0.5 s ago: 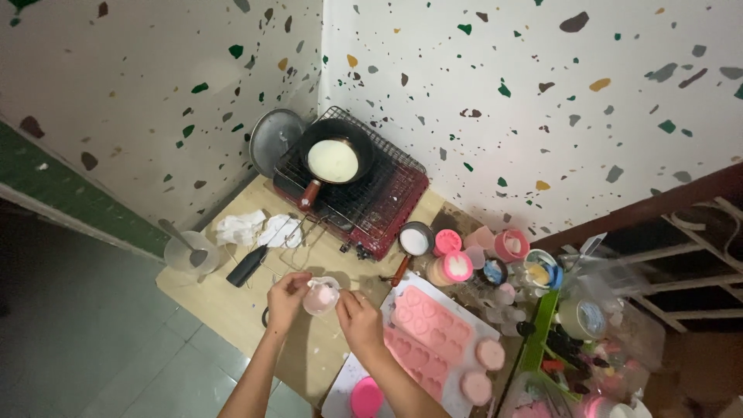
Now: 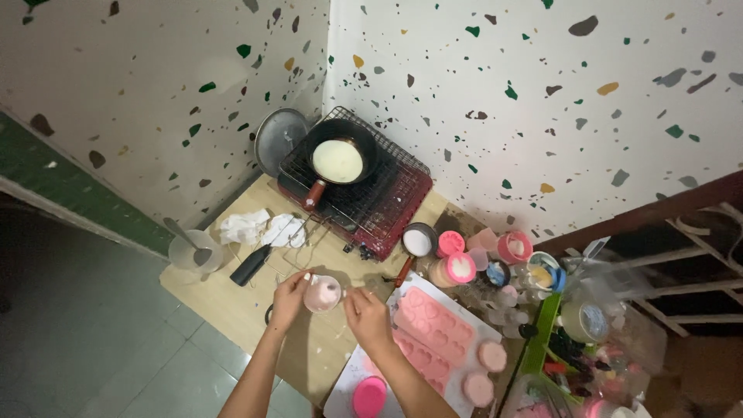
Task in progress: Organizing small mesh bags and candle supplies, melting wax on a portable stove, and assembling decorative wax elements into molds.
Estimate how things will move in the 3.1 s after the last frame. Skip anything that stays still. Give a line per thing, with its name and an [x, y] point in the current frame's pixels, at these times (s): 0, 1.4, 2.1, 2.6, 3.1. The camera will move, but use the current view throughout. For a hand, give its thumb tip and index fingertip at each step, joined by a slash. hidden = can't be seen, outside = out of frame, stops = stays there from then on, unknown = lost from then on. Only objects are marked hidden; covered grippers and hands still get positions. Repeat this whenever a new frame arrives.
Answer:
clear plastic cup of pink wax: [322, 294] [323, 290] [345, 294] [345, 294] hidden
left hand: [308, 280]/[310, 272] [322, 304]/[313, 277] [329, 311]/[315, 293] [383, 330]/[395, 329] unknown
right hand: [345, 300]/[344, 292] [345, 286]/[334, 279] [381, 291]/[380, 278] [432, 365]/[425, 335] outside

